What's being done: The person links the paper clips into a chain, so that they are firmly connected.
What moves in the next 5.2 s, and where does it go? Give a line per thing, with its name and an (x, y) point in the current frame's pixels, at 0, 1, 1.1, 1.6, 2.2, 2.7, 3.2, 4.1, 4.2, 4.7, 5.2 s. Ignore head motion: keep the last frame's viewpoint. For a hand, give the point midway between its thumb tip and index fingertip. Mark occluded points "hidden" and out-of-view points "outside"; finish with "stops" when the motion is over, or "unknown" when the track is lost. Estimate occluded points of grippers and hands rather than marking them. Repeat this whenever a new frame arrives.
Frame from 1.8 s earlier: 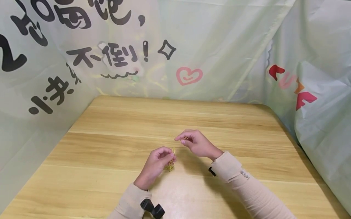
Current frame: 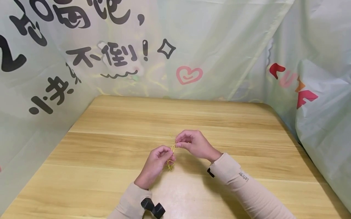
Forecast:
right hand: (179, 145) (177, 149) (177, 149) (179, 141) (174, 143) (177, 134) (180, 136) (182, 140) stops

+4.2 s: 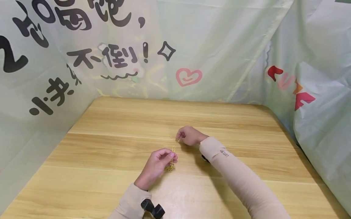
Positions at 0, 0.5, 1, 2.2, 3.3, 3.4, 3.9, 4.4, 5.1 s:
yellow paper clip: (178, 140) (180, 140) (179, 141) (176, 142) (177, 145) stops
right hand: (182, 141) (184, 142) (182, 143) (180, 143) (180, 143) (180, 144) (180, 145) (178, 146) (177, 148)

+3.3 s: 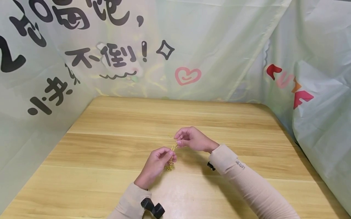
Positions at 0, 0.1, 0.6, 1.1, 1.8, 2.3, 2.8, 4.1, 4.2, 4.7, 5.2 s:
right hand: (179, 142) (179, 143) (179, 144) (177, 146) (177, 147) (178, 143) (176, 140) (173, 132) (174, 132) (171, 136) (173, 138)

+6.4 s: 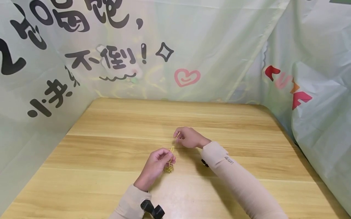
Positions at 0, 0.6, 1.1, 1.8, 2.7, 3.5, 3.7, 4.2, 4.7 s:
yellow paper clip: (177, 136) (177, 139) (177, 140) (177, 144) (176, 142) (174, 144) (174, 144) (173, 145) (173, 148)
right hand: (178, 140) (177, 141) (178, 142) (182, 145) (179, 142) (178, 144) (177, 144) (176, 145) (177, 149)

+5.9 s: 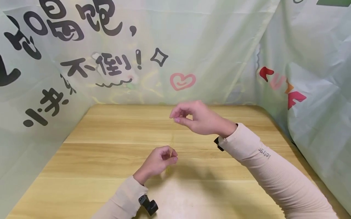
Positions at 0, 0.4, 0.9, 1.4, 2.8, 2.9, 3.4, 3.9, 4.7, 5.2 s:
yellow paper clip chain: (172, 146) (174, 132) (183, 124) (186, 132) (191, 128) (192, 133) (189, 150) (188, 158) (181, 165) (180, 163)
left hand: (180, 159) (178, 160) (171, 155) (150, 147) (161, 152) (160, 151) (154, 163) (152, 164) (168, 157) (171, 153)
right hand: (176, 121) (181, 100) (199, 87) (223, 100) (226, 106) (227, 111) (224, 130) (219, 140) (197, 144) (188, 145)

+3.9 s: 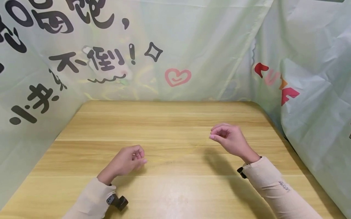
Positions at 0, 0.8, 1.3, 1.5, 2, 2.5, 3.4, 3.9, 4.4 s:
yellow paper clip chain: (184, 155) (177, 162) (175, 161) (175, 159) (177, 157) (178, 159) (178, 158) (179, 155) (178, 154)
left hand: (147, 161) (164, 154) (167, 150) (169, 150) (170, 151) (171, 151) (171, 152) (170, 150) (179, 152)
right hand: (214, 137) (192, 141) (184, 143) (181, 145) (177, 148) (176, 149) (178, 150) (179, 148) (179, 145)

